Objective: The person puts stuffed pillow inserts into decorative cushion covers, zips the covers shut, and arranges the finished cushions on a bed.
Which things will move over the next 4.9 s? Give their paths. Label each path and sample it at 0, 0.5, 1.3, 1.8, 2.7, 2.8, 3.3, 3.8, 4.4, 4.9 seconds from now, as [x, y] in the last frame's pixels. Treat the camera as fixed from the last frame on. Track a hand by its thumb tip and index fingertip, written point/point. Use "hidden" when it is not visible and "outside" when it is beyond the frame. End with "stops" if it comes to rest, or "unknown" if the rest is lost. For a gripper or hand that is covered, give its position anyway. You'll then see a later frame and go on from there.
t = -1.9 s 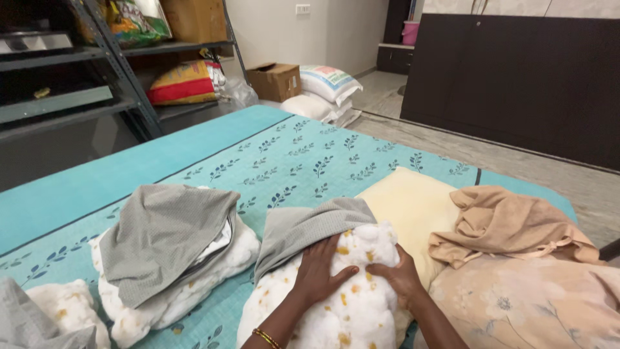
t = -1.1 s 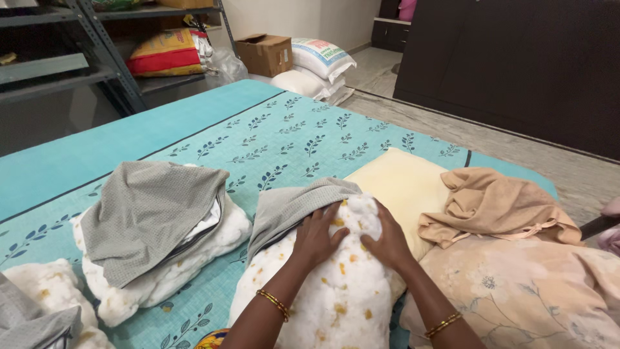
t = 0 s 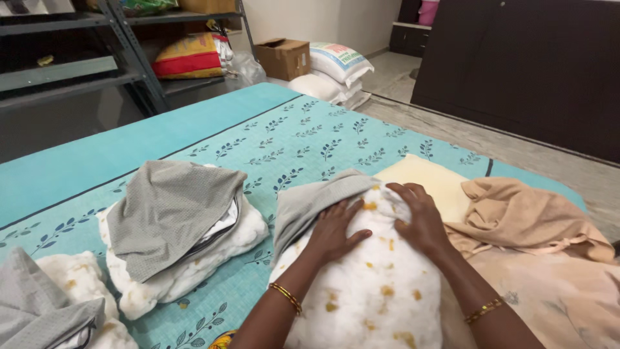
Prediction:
white fluffy pillow insert with yellow flecks: [363, 271] [347, 271] [348, 274] [348, 271] [351, 277] stops
left hand: [373, 235]/[361, 199] [365, 240]/[350, 202] [327, 223]/[333, 195] [330, 236]/[336, 200] [319, 231]/[323, 202] [318, 235]/[322, 205] [319, 229]/[319, 206] [319, 213]/[310, 195] [326, 226]/[314, 203] [297, 228]/[311, 202]
right hand: [398, 224]/[389, 187] [364, 235]/[361, 209] [377, 249]/[374, 219] [333, 237]/[346, 209] [357, 253]/[365, 227] [347, 246]/[362, 228] [337, 246]/[350, 217] [352, 255]/[359, 236] [332, 244]/[355, 221] [331, 253]/[344, 204]

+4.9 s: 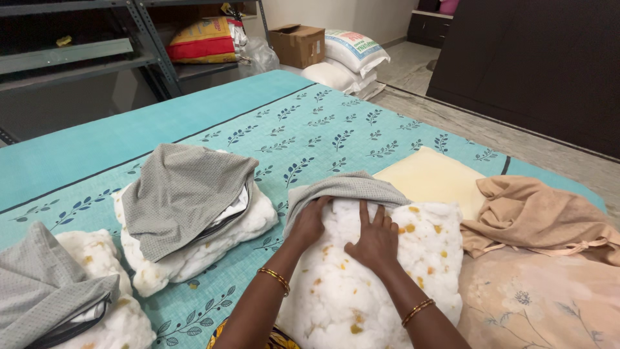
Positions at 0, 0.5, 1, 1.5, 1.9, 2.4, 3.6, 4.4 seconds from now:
grey zippered cushion cover: [339, 188] [350, 188] [348, 187] [345, 188] [352, 187] stops
left hand: [315, 220]/[330, 195] [323, 213]/[317, 191] [335, 228]/[315, 187] [331, 216]/[319, 187] [320, 207]/[316, 187] [327, 213]/[315, 187] [335, 218]/[320, 191] [341, 229]/[331, 203]
right hand: [349, 247]/[365, 199] [363, 259]/[361, 222] [365, 260]/[368, 228] [340, 234]/[367, 198] [356, 249]/[367, 206] [358, 251]/[368, 214] [342, 223]/[362, 212] [351, 232]/[374, 206]

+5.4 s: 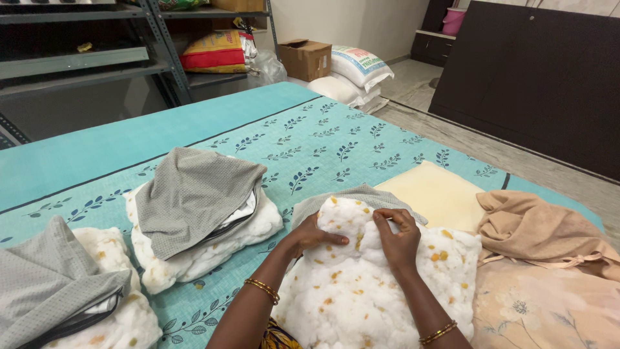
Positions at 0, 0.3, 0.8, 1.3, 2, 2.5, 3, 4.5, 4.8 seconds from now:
white fluffy pillow insert with yellow flecks: [368, 279] [368, 280] [369, 277] [370, 276] [379, 274] [371, 278] [374, 278] [380, 307] [379, 312]
left hand: [346, 244]/[340, 213] [345, 245]/[341, 214] [345, 245]/[339, 213] [344, 243]/[335, 209] [337, 239]/[332, 219] [344, 244]/[332, 211] [340, 241]/[330, 211] [338, 268]/[336, 241] [331, 275]/[336, 243]
right hand: [376, 216]/[376, 214] [381, 216]/[380, 215] [392, 212]/[389, 211] [408, 206]/[406, 206] [287, 274]/[286, 233] [407, 255]/[414, 239] [414, 253]/[461, 229] [378, 304]/[370, 238] [385, 313]/[381, 258]

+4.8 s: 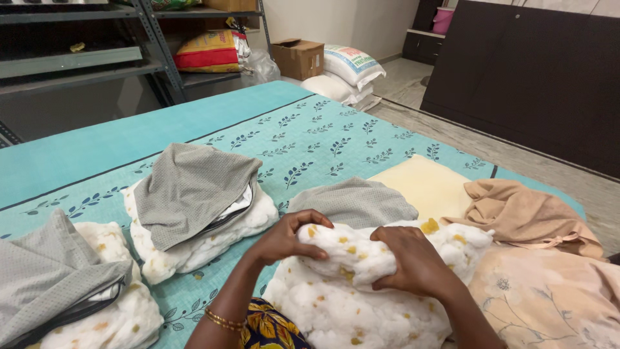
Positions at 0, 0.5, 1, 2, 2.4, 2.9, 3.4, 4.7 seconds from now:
white fluffy pillow insert with yellow flecks: [370, 289] [367, 284] [362, 258] [366, 154] [353, 110] [321, 139] [326, 153] [329, 141]
grey zippered cushion cover: [352, 204] [354, 205] [355, 195] [252, 222] [260, 210] [267, 209] [282, 192] [280, 165]
left hand: [324, 255]/[329, 227] [311, 231]/[293, 208] [308, 233]/[303, 222] [208, 203]/[203, 204] [212, 203]/[206, 204] [219, 199]/[214, 199] [284, 163]/[286, 149] [321, 164]/[330, 152]
right hand: [376, 289]/[371, 240] [383, 290]/[372, 237] [380, 255]/[381, 223] [410, 106]/[409, 93] [400, 80]/[402, 68] [353, 130]/[355, 126] [352, 153]/[353, 149] [341, 164]/[350, 167]

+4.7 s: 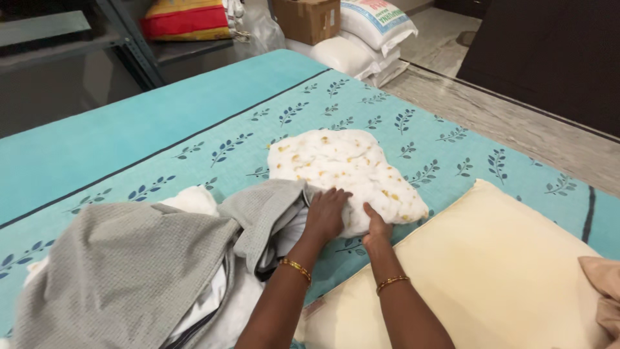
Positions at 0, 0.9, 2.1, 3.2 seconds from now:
white fluffy pillow insert with yellow flecks: [347, 178] [346, 204] stops
grey zippered cushion cover: [269, 218] [288, 222] [314, 117] [326, 171]
left hand: [335, 216]/[349, 195] [283, 232]/[279, 186] [319, 124]/[332, 98] [337, 240]/[341, 197]
right hand: [365, 205]/[377, 203] [364, 211]/[400, 210] [372, 143]/[381, 124] [361, 209]/[365, 186]

